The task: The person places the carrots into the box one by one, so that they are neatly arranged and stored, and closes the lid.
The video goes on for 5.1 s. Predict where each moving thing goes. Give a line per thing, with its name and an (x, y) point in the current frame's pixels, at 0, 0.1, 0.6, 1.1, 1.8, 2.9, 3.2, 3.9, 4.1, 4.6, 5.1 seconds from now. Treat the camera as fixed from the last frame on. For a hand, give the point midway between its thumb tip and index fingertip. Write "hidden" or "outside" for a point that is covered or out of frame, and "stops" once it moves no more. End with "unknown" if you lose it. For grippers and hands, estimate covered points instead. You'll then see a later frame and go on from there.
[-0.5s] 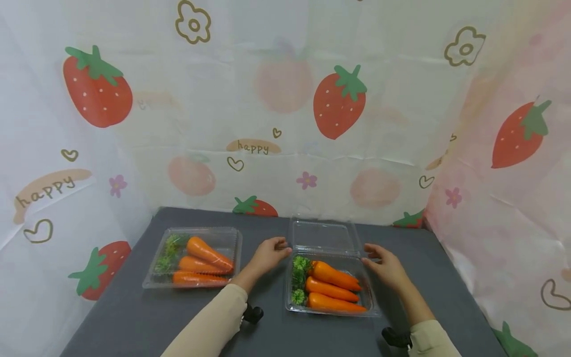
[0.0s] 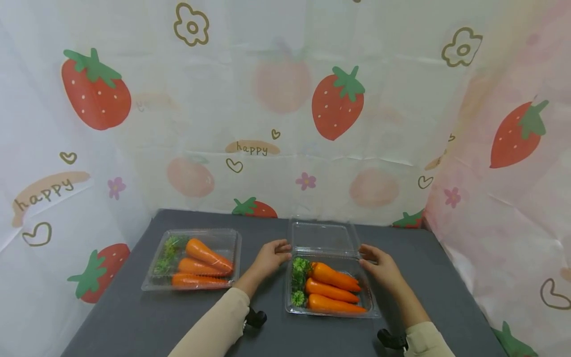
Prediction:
right hand: (351, 247) (352, 248) (353, 251) (355, 249) (358, 247) (371, 252) (371, 253) unknown

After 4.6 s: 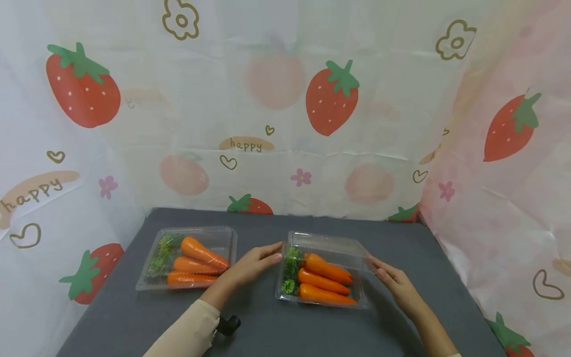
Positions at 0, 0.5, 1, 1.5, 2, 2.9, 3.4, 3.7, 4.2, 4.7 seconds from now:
clear plastic clamshell box of carrots: (325, 270) (321, 262) (319, 258) stops
left hand: (280, 245) (278, 247) (276, 251) (276, 254) (274, 257) (277, 260) (276, 263) stops
right hand: (363, 257) (357, 257) (354, 261) (352, 263) (349, 265) (348, 265) (350, 265) (348, 267) stops

